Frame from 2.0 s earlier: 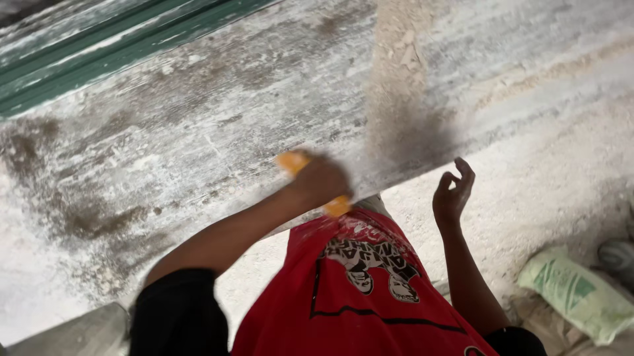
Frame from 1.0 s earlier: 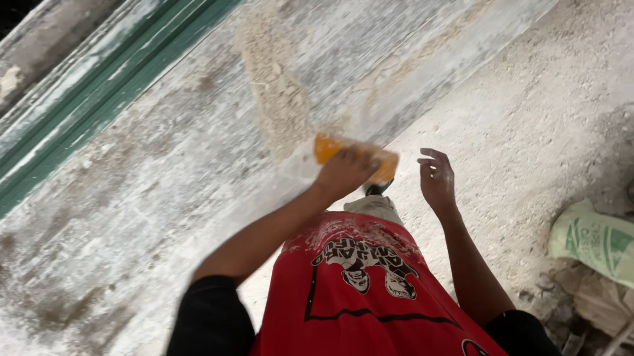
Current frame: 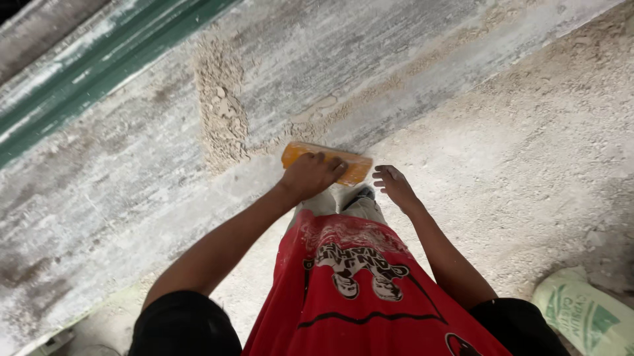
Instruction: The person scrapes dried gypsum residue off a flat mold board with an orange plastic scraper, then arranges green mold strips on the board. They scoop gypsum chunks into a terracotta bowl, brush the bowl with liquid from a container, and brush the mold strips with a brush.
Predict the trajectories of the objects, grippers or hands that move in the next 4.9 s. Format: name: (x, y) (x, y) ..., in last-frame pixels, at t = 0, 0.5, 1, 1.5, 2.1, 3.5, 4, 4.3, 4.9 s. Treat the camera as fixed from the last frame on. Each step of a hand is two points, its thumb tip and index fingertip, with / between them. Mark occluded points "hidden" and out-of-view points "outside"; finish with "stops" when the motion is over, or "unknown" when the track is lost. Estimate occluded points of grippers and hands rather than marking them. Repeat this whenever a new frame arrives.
orange plastic scraper: (327, 163) (399, 135) (228, 204) (313, 155) (317, 153) (179, 177) (204, 128) (259, 81) (238, 82)
left hand: (327, 179)/(340, 168) (395, 155)/(410, 139) (239, 215)/(252, 200) (315, 168)/(328, 157) (323, 165)/(333, 155) (171, 165)/(166, 156) (203, 120)/(195, 108) (249, 71)/(237, 52) (242, 60)/(230, 60)
right hand: (383, 169)/(376, 168) (399, 157)/(384, 155) (419, 128)/(420, 130) (425, 113)/(442, 101) (424, 122)/(434, 102) (428, 112)/(444, 95) (341, 104)/(348, 84) (342, 106)/(347, 88) (426, 51)/(428, 39)

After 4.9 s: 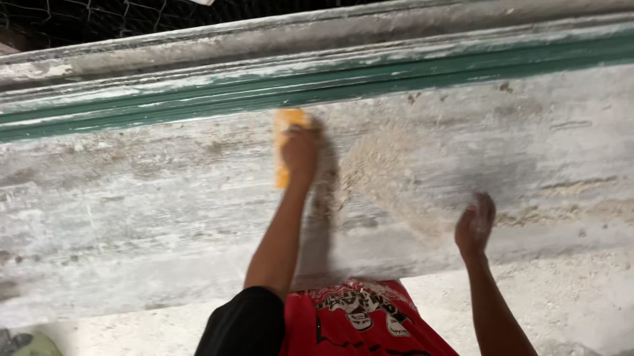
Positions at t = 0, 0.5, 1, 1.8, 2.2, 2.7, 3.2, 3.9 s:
orange plastic scraper: (291, 148) (245, 205) (386, 171) (445, 157) (384, 211) (376, 226) (470, 240) (436, 227)
left hand: (304, 132)/(292, 127) (244, 190)/(243, 180) (381, 160)/(378, 153) (423, 163)/(440, 148) (378, 222)/(400, 229) (361, 236)/(388, 241) (478, 259)/(486, 250) (433, 242)/(450, 237)
right hand: (468, 206)/(472, 193) (462, 186)/(461, 172) (472, 186)/(469, 174) (475, 232)/(470, 222) (483, 240)/(478, 228) (509, 261)/(519, 255) (564, 271)/(530, 253) (570, 234)/(555, 235)

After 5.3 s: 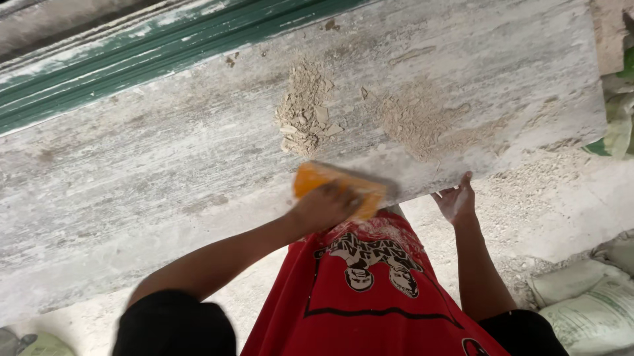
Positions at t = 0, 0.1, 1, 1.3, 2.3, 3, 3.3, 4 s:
orange plastic scraper: (340, 191) (301, 202) (392, 158) (403, 161) (346, 130) (338, 70) (339, 68) (392, 26)
left hand: (339, 209)/(357, 195) (309, 220)/(326, 205) (398, 177)/(403, 173) (415, 181)/(429, 169) (344, 118)/(336, 104) (335, 56)/(331, 44) (337, 53)/(332, 38) (391, 11)/outside
right hand: (472, 168)/(449, 166) (474, 168)/(449, 164) (474, 171)/(447, 167) (473, 168)/(446, 169) (405, 136)/(405, 132) (445, 139)/(446, 129) (469, 129)/(469, 117) (568, 76)/(574, 66)

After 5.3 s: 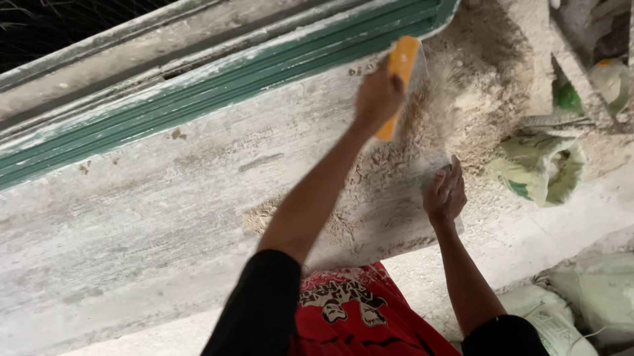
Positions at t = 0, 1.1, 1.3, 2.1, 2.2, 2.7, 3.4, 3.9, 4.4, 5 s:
orange plastic scraper: (396, 88) (203, 241) (287, 201) (372, 180) (379, 180) (304, 236) (429, 195) (338, 234) (467, 138) (256, 193)
left hand: (393, 74)/(383, 50) (196, 237)/(191, 226) (285, 194)/(281, 180) (370, 169)/(357, 144) (383, 172)/(378, 143) (318, 243)/(329, 245) (440, 195)/(449, 193) (330, 233)/(346, 232) (469, 138)/(473, 140) (251, 183)/(242, 170)
right hand: (443, 167)/(457, 155) (442, 158)/(459, 144) (449, 147)/(467, 133) (436, 249)/(436, 235) (444, 258)/(443, 245) (425, 270)/(410, 272) (469, 224)/(458, 219) (445, 175)/(445, 164) (465, 178)/(458, 168) (436, 152)/(443, 142)

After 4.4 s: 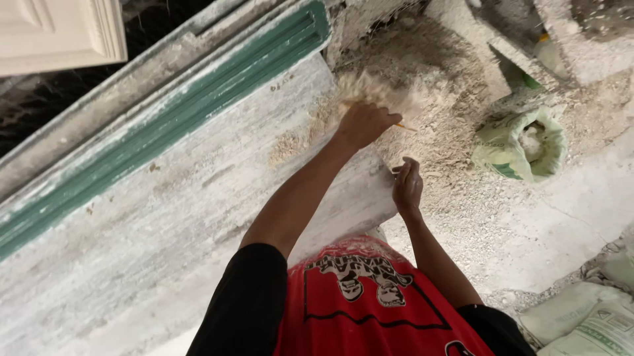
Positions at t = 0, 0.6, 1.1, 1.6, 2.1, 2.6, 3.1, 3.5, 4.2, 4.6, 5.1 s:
orange plastic scraper: (388, 121) (224, 208) (342, 102) (310, 190) (273, 186) (344, 182) (173, 347) outside outside outside outside
left hand: (389, 121)/(394, 122) (220, 202)/(214, 192) (338, 98)/(320, 88) (304, 185)/(299, 170) (268, 180)/(261, 162) (344, 174)/(334, 156) (166, 344)/(157, 350) outside outside outside outside
right hand: (407, 159)/(404, 154) (378, 144)/(388, 135) (387, 150)/(395, 142) (398, 148)/(393, 141) (437, 164)/(423, 155) (410, 157)/(419, 143) (288, 211)/(288, 203) (186, 320)/(192, 312) outside outside outside

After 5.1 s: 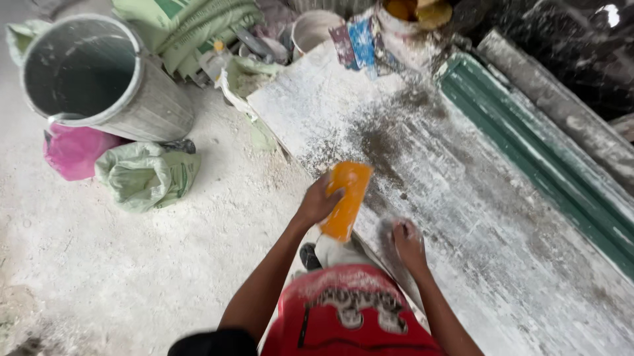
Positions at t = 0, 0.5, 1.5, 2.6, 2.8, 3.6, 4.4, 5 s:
orange plastic scraper: (346, 201) (349, 117) (272, 85) (354, 69) (353, 73) (355, 64) stops
long green mold strip: (545, 163) (545, 163) (545, 163) (545, 163) (545, 163) (592, 252) (537, 322) outside
left hand: (342, 192)/(339, 177) (353, 110)/(345, 96) (264, 93)/(266, 90) (361, 56)/(357, 60) (350, 70)/(347, 59) (469, 94)/(465, 66) (367, 168)/(355, 162) (333, 181)/(327, 174)
right hand: (394, 224)/(390, 225) (399, 178)/(395, 181) (367, 163)/(363, 166) (381, 171)/(380, 172) (389, 187)/(388, 186) (434, 221)/(448, 221) (464, 290)/(470, 285) outside/(524, 338)

